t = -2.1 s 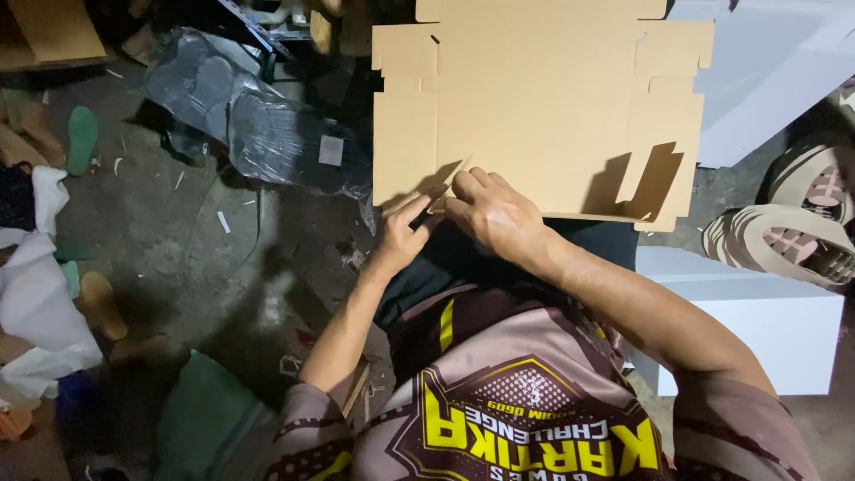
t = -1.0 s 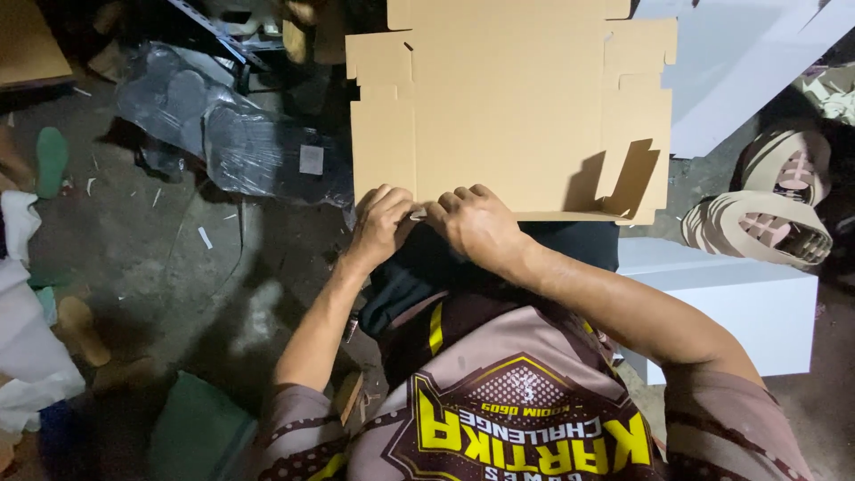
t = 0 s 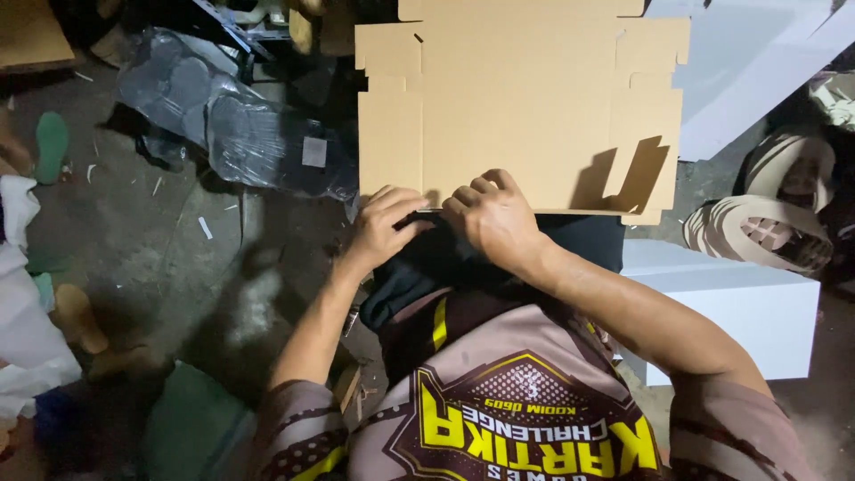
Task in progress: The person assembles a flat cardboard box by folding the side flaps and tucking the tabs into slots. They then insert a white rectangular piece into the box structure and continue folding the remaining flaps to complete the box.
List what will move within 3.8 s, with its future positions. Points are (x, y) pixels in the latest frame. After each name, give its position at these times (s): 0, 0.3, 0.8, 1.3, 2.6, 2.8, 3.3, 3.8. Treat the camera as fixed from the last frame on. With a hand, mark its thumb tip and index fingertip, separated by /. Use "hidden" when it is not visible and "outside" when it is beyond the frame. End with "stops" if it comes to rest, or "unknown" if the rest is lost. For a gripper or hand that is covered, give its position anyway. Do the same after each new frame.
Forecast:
left hand: (431, 218)/(428, 208) (426, 214)/(430, 211) (428, 222)/(428, 207) (410, 212)/(408, 210) (349, 65)/(358, 52) (397, 129)/(403, 89) (421, 232)/(410, 204) (406, 227)/(404, 215)
right hand: (450, 209)/(459, 213) (447, 210)/(455, 213) (480, 214)/(479, 210) (411, 169)/(399, 155) unknown

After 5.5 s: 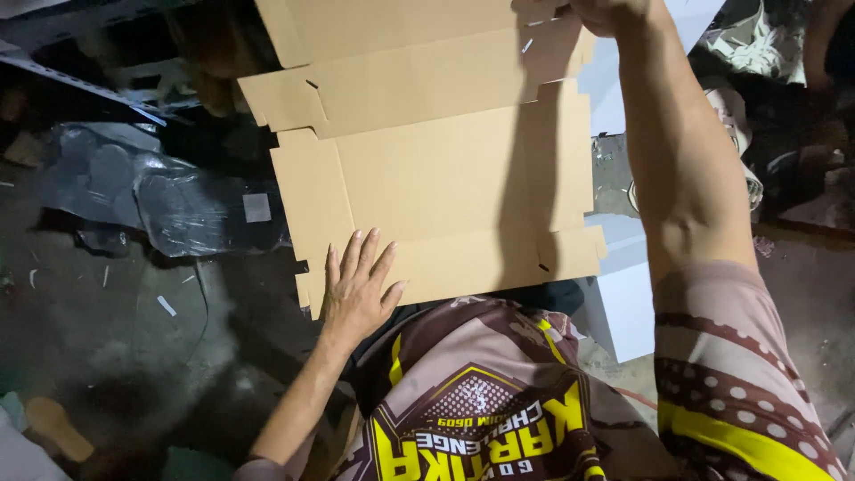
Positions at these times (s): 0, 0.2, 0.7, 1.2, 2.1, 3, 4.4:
brown and white cardboard box blank: (430, 147) (433, 137) (421, 138) (424, 140) (424, 213) stops
left hand: (405, 283)/(395, 246) (403, 280)/(394, 240) (297, 108)/(279, 112) (290, 126)/(267, 161) (295, 204)/(324, 169) (370, 212)/(342, 168) (318, 161)/(319, 149)
right hand: (521, 5)/outside (532, 30)/(589, 27) (519, 25)/(520, 23) (528, 78)/(523, 71) (532, 161)/(497, 147) (309, 182)/(325, 137) (531, 183)/(506, 152)

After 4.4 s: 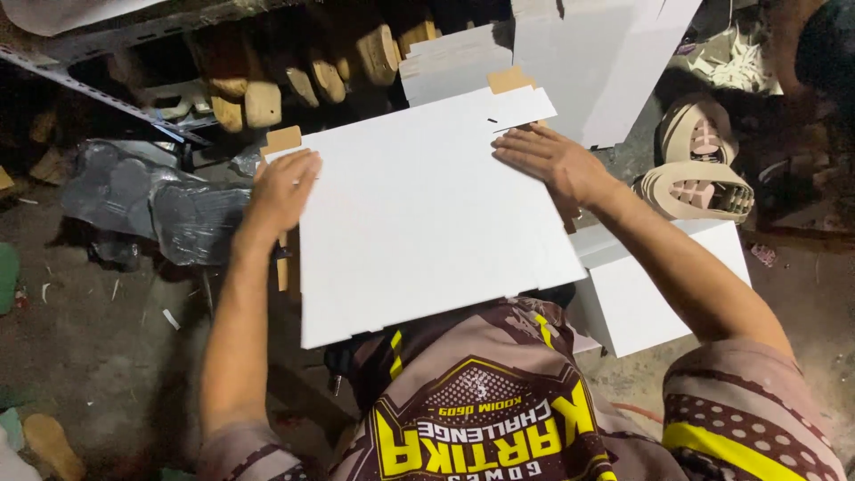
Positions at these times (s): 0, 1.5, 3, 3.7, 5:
brown and white cardboard box blank: (425, 214) (403, 133) (404, 140) (410, 155) (422, 172)
left hand: (318, 166)/(319, 156) (242, 88)/(238, 126) (259, 107)/(280, 118) (287, 106)/(275, 150) (321, 147)/(301, 137)
right hand: (519, 184)/(494, 154) (516, 30)/(542, 59) (514, 56)/(545, 89) (498, 65)/(511, 70) (368, 168)/(347, 140)

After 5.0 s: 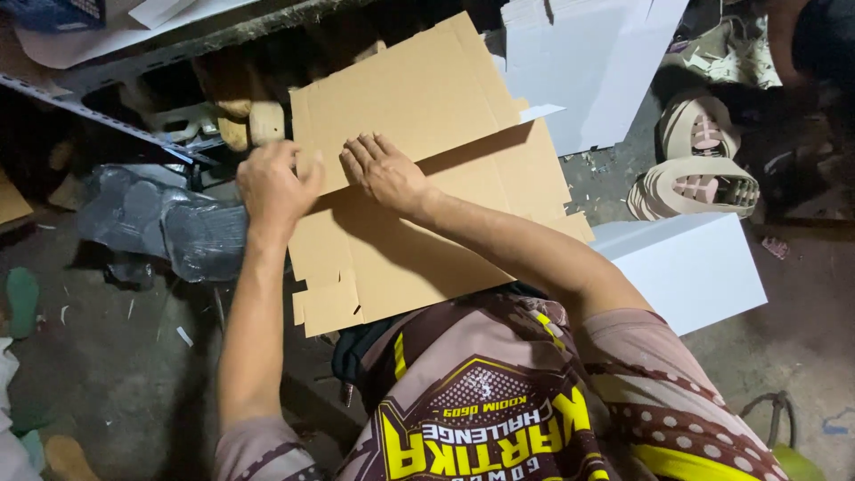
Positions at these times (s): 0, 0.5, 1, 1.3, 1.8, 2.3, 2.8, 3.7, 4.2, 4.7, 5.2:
brown and white cardboard box blank: (421, 180) (424, 199) (424, 210) (419, 206) (422, 188) (400, 149) (403, 141) (408, 149) (405, 146) (406, 152) (412, 159)
left hand: (321, 161)/(301, 152) (345, 191)/(349, 168) (345, 193)/(352, 171) (348, 196)/(352, 172) (349, 189)/(346, 153) (259, 88)/(268, 81) (265, 89)/(266, 94) (254, 56)/(254, 16) (250, 40)/(253, 12) (256, 60)/(257, 21) (261, 56)/(254, 31)
right hand: (368, 180)/(347, 153) (377, 185)/(362, 170) (460, 164)/(450, 148) (497, 159)/(480, 140) (493, 86)/(509, 62) (508, 41)/(504, 16) outside outside outside (502, 7)/outside outside

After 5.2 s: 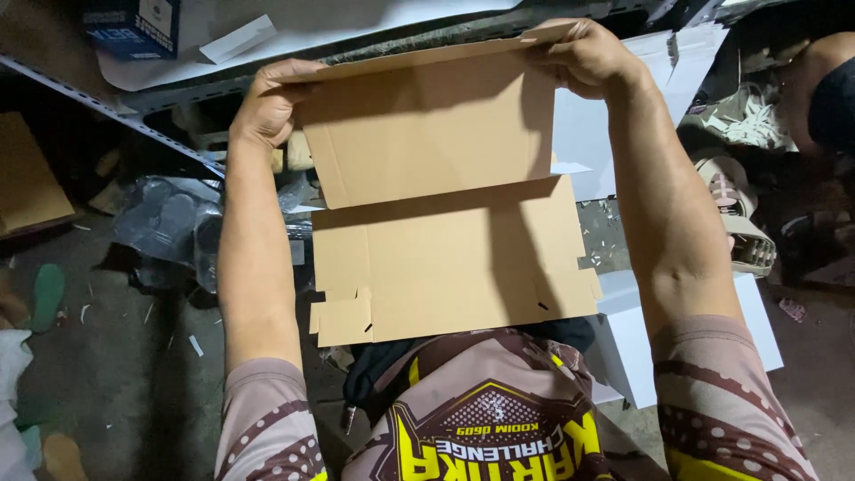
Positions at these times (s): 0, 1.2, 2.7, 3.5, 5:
brown and white cardboard box blank: (444, 190) (452, 199) (454, 199) (450, 193) (454, 207)
left hand: (321, 90)/(319, 69) (334, 103)/(345, 106) (358, 135)/(362, 122) (372, 77)/(338, 110) (381, 77)/(356, 109)
right hand: (531, 56)/(524, 42) (528, 56)/(520, 53) (520, 87)/(533, 75) (525, 83)/(534, 71) (480, 90)/(488, 82)

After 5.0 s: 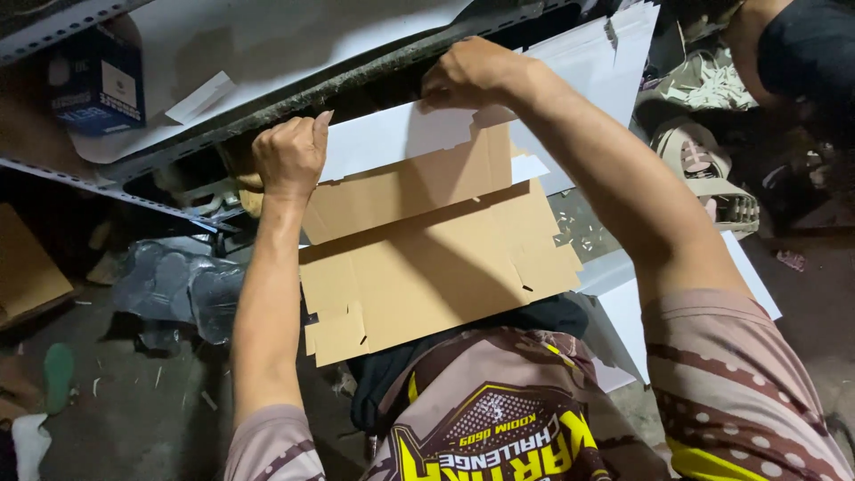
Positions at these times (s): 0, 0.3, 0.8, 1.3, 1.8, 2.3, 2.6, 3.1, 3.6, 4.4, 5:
brown and white cardboard box blank: (421, 220) (420, 218) (421, 217) (418, 212) (409, 208) (403, 204) (398, 203) (390, 199) (397, 204) (388, 209) (382, 202)
left hand: (326, 112)/(310, 145) (324, 112)/(308, 145) (316, 114)/(300, 150) (316, 106)/(293, 149) (233, 184)/(223, 131) (226, 111)/(236, 123) (221, 121)/(236, 129) (210, 125)/(217, 123) (210, 125)/(216, 124) (211, 128)/(231, 112) (192, 113)/(213, 96)
right hand: (423, 108)/(431, 99) (448, 91)/(452, 90) (432, 80)/(472, 84) (502, 84)/(468, 65) (480, 54)/(473, 59) (468, 32)/(469, 52) (474, 66)/(470, 30) (378, 28)/(392, 35) (286, 66)/(278, 56) (225, 81)/(210, 83) (207, 100)/(232, 94)

